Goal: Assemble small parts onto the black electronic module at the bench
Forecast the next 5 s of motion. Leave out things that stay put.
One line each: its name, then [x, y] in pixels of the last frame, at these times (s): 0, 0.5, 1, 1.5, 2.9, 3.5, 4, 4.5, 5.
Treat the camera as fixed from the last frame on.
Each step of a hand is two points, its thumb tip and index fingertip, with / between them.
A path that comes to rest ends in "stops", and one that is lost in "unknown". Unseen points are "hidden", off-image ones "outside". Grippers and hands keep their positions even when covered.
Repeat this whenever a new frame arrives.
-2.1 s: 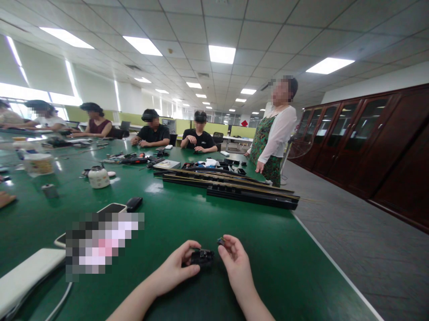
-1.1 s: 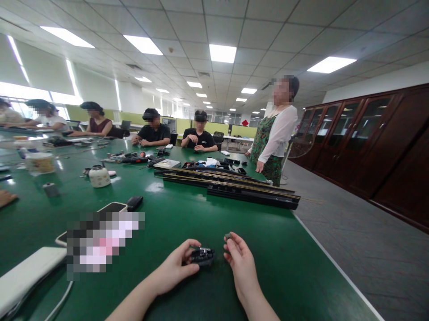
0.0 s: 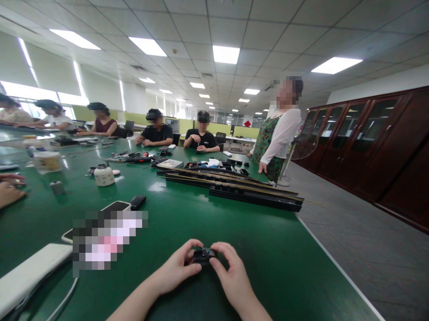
black electronic module: [203, 257] [206, 260] [207, 258] [208, 252] stops
small gray component: [211, 252] [208, 262] [206, 259] [208, 254] [212, 254] [213, 254] [216, 249] [224, 240] [232, 236]
left hand: [201, 269]/[203, 249] [204, 269]/[206, 250] [203, 264]/[204, 248] [192, 235]/[201, 235] [206, 232]/[217, 239] stops
right hand: [213, 259]/[210, 251] [212, 270]/[205, 262] [211, 267]/[209, 248] [213, 261]/[214, 242] [217, 261]/[213, 246] [218, 262]/[211, 252] [219, 255]/[214, 248] [225, 244]/[226, 237] [232, 240]/[235, 234]

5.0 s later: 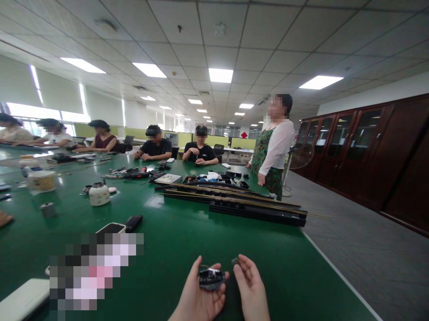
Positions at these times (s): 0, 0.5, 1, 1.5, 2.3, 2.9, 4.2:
small gray component: [235, 260] [238, 260] [238, 260] [237, 259] [224, 267] [213, 285] [213, 279]
right hand: [235, 265]/[238, 257] [240, 262]/[241, 257] [243, 261]/[242, 257] [241, 261]/[240, 257] [226, 272]/[226, 263] [218, 294]/[209, 283] [223, 289]/[218, 267]

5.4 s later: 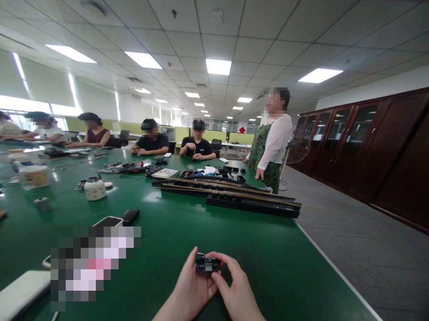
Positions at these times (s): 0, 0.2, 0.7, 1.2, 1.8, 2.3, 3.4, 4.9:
black electronic module: [208, 265] [208, 264] [209, 264] [209, 263] [208, 264] [208, 264] [207, 275] [206, 276]
small gray component: [208, 267] [208, 267] [209, 266] [209, 266] [209, 267] [210, 267] [210, 278] [221, 260]
left hand: [202, 248]/[214, 255] [202, 248]/[212, 255] [202, 248]/[213, 257] [202, 248]/[214, 248] [203, 247]/[215, 251] [199, 244]/[205, 245] [201, 286]/[205, 270] [198, 290]/[205, 270]
right hand: [218, 275]/[212, 257] [218, 274]/[213, 257] [219, 274]/[213, 256] [220, 273]/[216, 255] [219, 275]/[216, 255] [219, 273]/[217, 254] [216, 287]/[211, 270] [221, 266]/[220, 257]

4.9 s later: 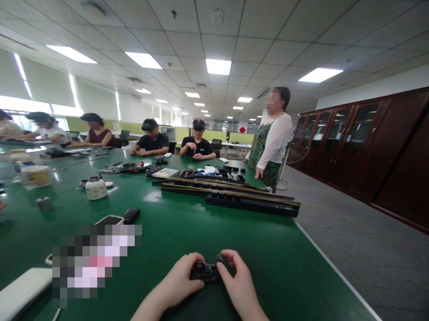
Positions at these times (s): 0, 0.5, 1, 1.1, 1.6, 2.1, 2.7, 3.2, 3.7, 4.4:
black electronic module: [206, 274] [206, 274] [206, 274] [206, 274] [206, 273] [206, 273] [206, 272] [207, 272] [207, 266] [209, 261]
small gray component: [220, 258] [225, 253] [228, 251] [228, 251] [228, 251] [224, 254] [210, 272] [209, 275] [209, 268] [210, 263]
left hand: [198, 287]/[204, 267] [198, 287]/[204, 267] [198, 287]/[204, 267] [198, 288]/[204, 267] [198, 287]/[205, 266] [198, 285]/[206, 264] [198, 284]/[205, 263] [197, 282]/[204, 261] [200, 278]/[205, 253] [208, 272]/[207, 246]
right hand: [220, 264]/[219, 255] [224, 258]/[226, 248] [226, 255]/[230, 246] [226, 255]/[230, 246] [226, 255]/[230, 246] [222, 257]/[223, 250] [212, 279]/[207, 270] [217, 286]/[210, 265] [217, 276]/[215, 256] [218, 270]/[216, 253]

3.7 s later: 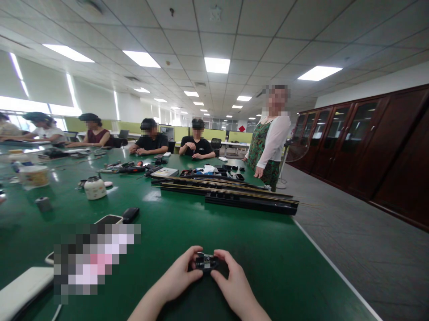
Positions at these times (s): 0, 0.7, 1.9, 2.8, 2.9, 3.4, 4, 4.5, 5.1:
small gray component: [207, 265] [209, 260] [209, 265] [217, 257] [218, 256] [223, 252] [226, 248] stops
left hand: [199, 275]/[203, 251] [206, 269]/[205, 244] [206, 275]/[206, 254] stops
right hand: [216, 273]/[213, 253] [216, 267]/[215, 251] [213, 276]/[209, 261] [217, 264]/[217, 255] [218, 262]/[218, 253] [221, 257]/[223, 250] [225, 253]/[226, 243] [228, 250]/[229, 242] [226, 249]/[226, 243]

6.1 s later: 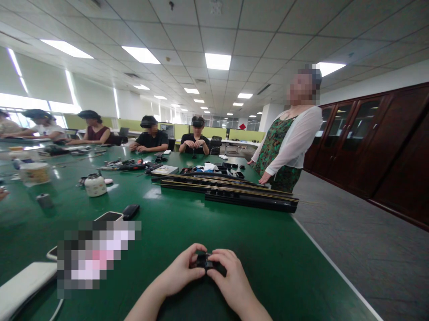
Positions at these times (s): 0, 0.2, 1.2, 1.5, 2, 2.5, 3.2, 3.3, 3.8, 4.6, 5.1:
black electronic module: [206, 261] [207, 262] [208, 262] [208, 262] [207, 261] [210, 255] [208, 253] [208, 253] [208, 255] [207, 257] [208, 260]
small gray component: [208, 264] [211, 264] [210, 265] [210, 264] [209, 263] [210, 258] [211, 256] [211, 256] [209, 257] [209, 260] [210, 263]
left hand: [207, 274]/[208, 254] [208, 274]/[208, 255] [207, 271]/[207, 254] [206, 269]/[208, 252] [206, 268]/[207, 253] [201, 248]/[206, 245] [201, 243]/[215, 248] [200, 243]/[216, 247] [199, 241]/[216, 247] [199, 241]/[214, 246] [202, 243]/[215, 249]
right hand: [211, 271]/[207, 262] [212, 271]/[208, 262] [212, 273]/[208, 262] [212, 270]/[208, 262] [212, 271]/[208, 260] [214, 265]/[214, 246] [215, 264]/[215, 245] [215, 264]/[214, 246] [216, 263]/[213, 245] [213, 269]/[208, 256] [214, 271]/[207, 262]

